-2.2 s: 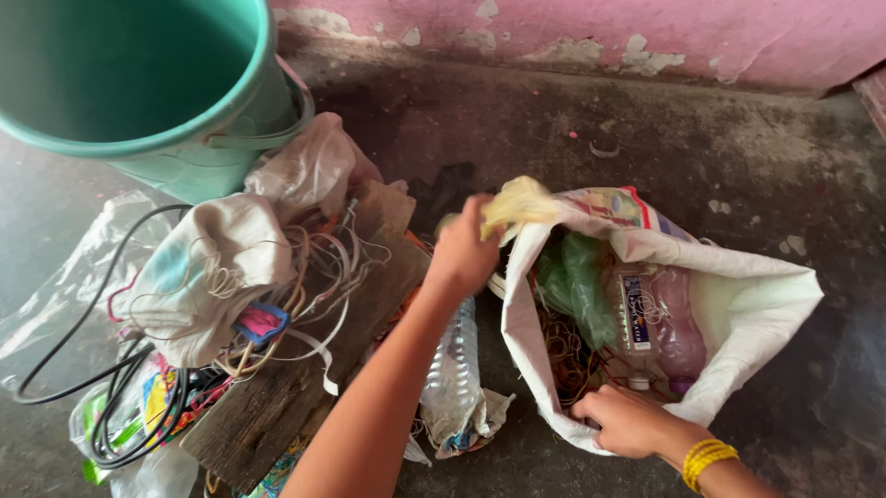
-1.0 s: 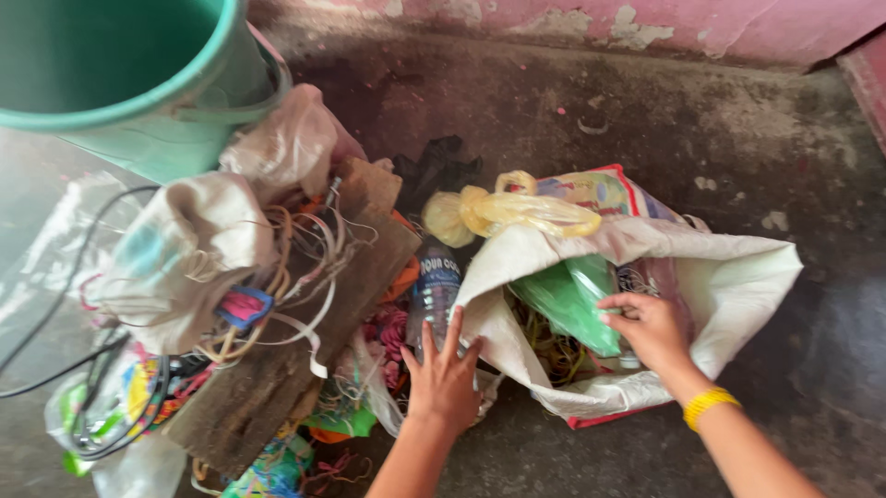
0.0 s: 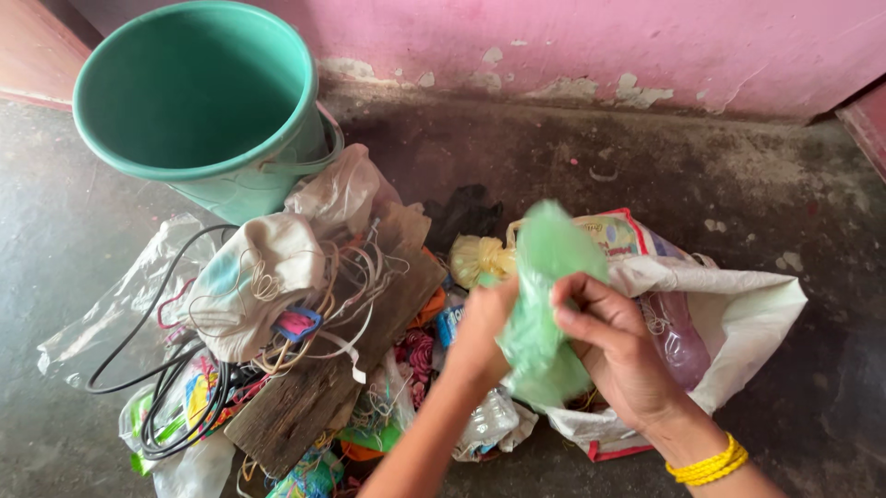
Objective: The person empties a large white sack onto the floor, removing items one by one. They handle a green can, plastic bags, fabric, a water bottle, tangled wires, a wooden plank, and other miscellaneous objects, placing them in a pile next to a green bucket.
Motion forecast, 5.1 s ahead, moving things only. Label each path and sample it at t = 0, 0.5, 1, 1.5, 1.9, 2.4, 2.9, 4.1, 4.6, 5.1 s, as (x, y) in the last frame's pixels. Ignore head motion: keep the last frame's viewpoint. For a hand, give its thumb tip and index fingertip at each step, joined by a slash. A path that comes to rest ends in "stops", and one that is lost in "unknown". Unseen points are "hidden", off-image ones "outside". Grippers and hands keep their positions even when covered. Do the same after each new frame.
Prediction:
green plastic bag: (550, 304) (356, 234) (348, 234) (348, 234) (348, 234) (348, 234) (348, 234) (348, 234) (281, 246) (228, 263)
large white sack: (671, 339) (671, 339) (671, 339) (671, 339) (671, 339) (671, 339) (671, 339) (630, 323) (615, 324) (615, 324)
white looped plastic strip: hidden hidden hidden (549, 324) (591, 302) (488, 183) (289, 175) hidden hidden hidden
yellow plastic strap: hidden hidden hidden hidden hidden (528, 342) hidden hidden (484, 305) (363, 185)
left hand: (552, 320)/(542, 282) (297, 310)/(292, 305) (457, 332)/(463, 313) (397, 335)/(400, 324) (409, 332)/(437, 285) (513, 198)/(505, 180) (316, 157)/(319, 165) (319, 314)/(354, 255) (282, 307)/(270, 277) (384, 250)/(387, 286)
right hand: (563, 319)/(561, 311) (597, 362)/(593, 356) (563, 359)/(550, 333) (558, 356)/(552, 351) (621, 310)/(622, 313) (549, 174)/(538, 128) (503, 341)/(519, 402) (508, 353)/(499, 329) (517, 334)/(505, 324) (438, 218)/(429, 211)

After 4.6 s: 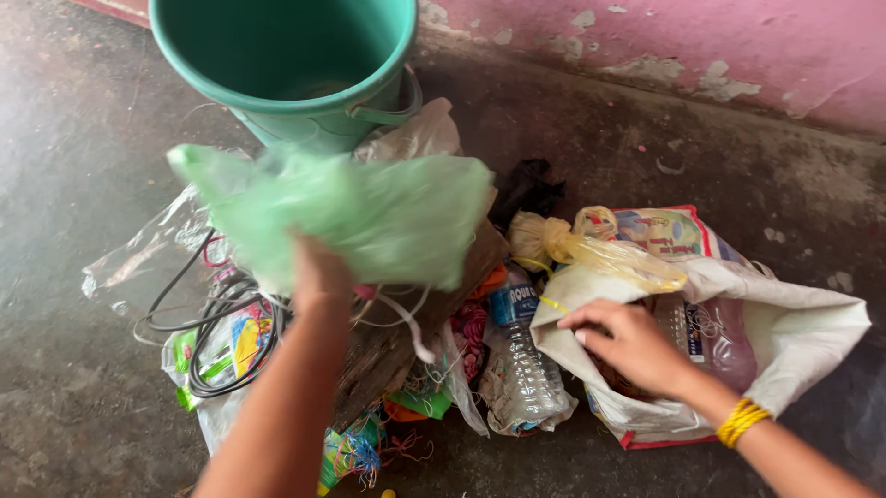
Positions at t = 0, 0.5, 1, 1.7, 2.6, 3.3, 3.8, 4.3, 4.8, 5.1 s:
green plastic bag: (339, 214) (303, 226) stops
yellow plastic strap: (554, 304) (497, 176) (385, 204) (483, 196) stops
red plastic strap with orange wire tangle: hidden hidden hidden hidden (661, 222) (455, 318) (548, 306) (441, 175) (375, 134) (476, 239)
left hand: (333, 277)/(321, 244) (484, 242)/(470, 277) (394, 255)/(385, 230) (498, 307)/(477, 309) (456, 262)/(433, 288) (411, 161)/(412, 187) (484, 314)/(443, 228) (404, 208)/(414, 200) (394, 267)/(359, 215) (441, 251)/(402, 192)
right hand: (581, 337)/(567, 324) (558, 218)/(551, 209) (567, 340)/(569, 317) (577, 340)/(567, 338) outside (506, 352)/(511, 372) (683, 276)/(669, 299) (615, 281)/(592, 265) (604, 367)/(601, 354) (606, 382)/(595, 365)

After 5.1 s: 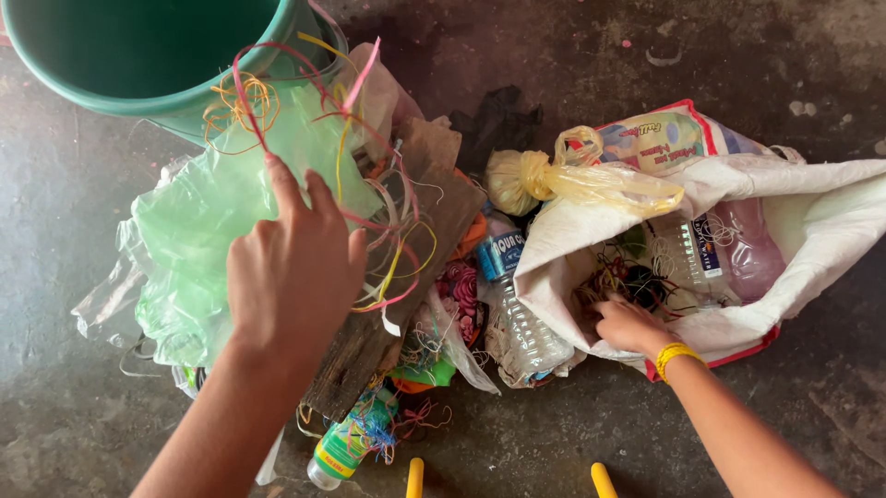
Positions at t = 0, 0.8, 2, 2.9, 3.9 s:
coiled beige wire: hidden (520, 261) (622, 212) (713, 214) (285, 146)
left hand: (361, 237)/(300, 183) (522, 293)/(514, 282) (382, 237)/(390, 246) (309, 252)/(281, 197) (253, 187)/(244, 186)
right hand: (609, 324)/(597, 308) (567, 258)/(567, 238) (663, 194)/(649, 182) (777, 141)/(767, 128) (727, 180)/(715, 171)

